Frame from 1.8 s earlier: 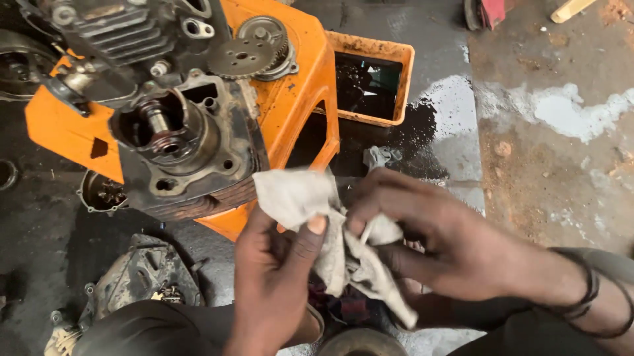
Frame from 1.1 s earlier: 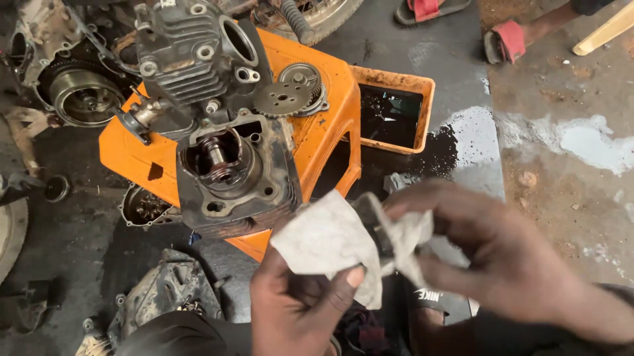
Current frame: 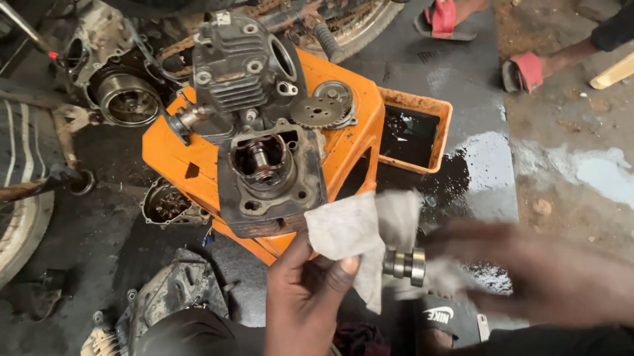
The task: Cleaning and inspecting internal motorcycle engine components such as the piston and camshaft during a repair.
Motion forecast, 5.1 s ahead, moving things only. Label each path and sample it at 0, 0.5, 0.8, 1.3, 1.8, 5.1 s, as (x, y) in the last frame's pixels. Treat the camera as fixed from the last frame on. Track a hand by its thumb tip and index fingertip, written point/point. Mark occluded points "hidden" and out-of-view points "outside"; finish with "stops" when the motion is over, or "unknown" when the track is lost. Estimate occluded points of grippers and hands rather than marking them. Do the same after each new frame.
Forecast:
stained off-white rag: (359, 235) (360, 247) (363, 257) (378, 248) (422, 289) (340, 303)
steel camshaft: (401, 265) (394, 281) (414, 290) (426, 266) (475, 179) (263, 148)
left hand: (356, 259)/(350, 224) (359, 250)/(365, 240) (366, 261)/(358, 270) (385, 281)/(391, 244) (422, 315)/(418, 300) (433, 304)/(436, 286)
right hand: (469, 303)/(424, 261) (409, 306)/(392, 268) (417, 296)/(412, 267) (435, 281)/(423, 244) (507, 194)/(498, 179) (285, 197)/(249, 130)

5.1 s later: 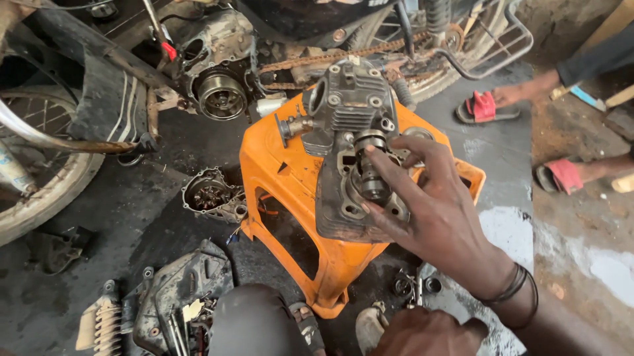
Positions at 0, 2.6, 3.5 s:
stained off-white rag: (371, 328) (370, 329) (614, 209)
steel camshaft: (371, 166) (363, 154) (363, 154)
left hand: (467, 349)/(468, 333) outside/(475, 352) (425, 331)/(430, 306)
right hand: (371, 212)/(371, 149) (486, 306)/(457, 258) (482, 312)/(484, 291)

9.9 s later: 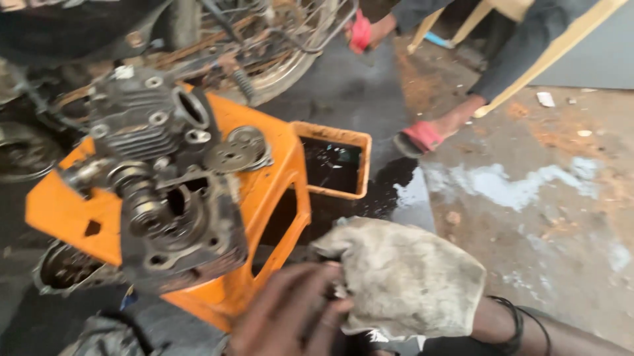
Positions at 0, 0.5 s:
stained off-white rag: (406, 277) (433, 275)
small metal rocker arm: (339, 287) (361, 265)
left hand: (343, 301)/(329, 266) (380, 303)/(383, 269)
right hand: (462, 313)/(457, 307) (431, 282)/(428, 277)

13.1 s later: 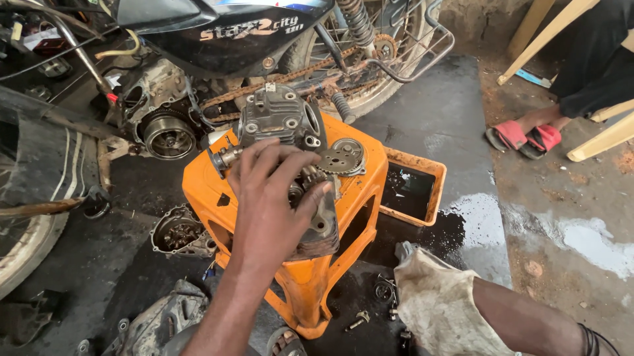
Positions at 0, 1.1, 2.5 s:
stained off-white rag: hidden (449, 304) (486, 239)
small metal rocker arm: (310, 177) hidden (328, 159)
left hand: (328, 191)/(316, 160) (334, 151)/(316, 140) unknown

